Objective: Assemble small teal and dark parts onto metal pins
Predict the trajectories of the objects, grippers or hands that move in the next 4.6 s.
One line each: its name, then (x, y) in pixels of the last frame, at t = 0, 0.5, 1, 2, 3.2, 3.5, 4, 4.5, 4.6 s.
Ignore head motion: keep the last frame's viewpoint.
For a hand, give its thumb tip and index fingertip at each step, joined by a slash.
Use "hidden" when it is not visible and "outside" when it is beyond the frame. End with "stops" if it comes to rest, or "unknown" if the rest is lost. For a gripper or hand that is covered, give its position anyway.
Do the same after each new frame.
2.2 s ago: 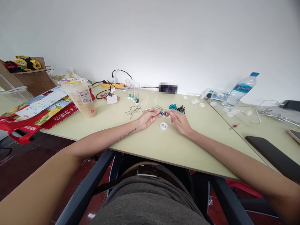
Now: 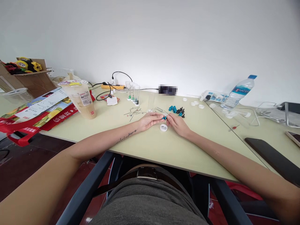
right hand: (168, 117)/(168, 123) (166, 119)/(165, 115) (166, 119)/(165, 115) (170, 116)/(165, 116) (166, 119)/(166, 119) (166, 119)/(166, 117) (168, 118)/(166, 120) (166, 119)/(167, 116) (167, 119)/(167, 114)

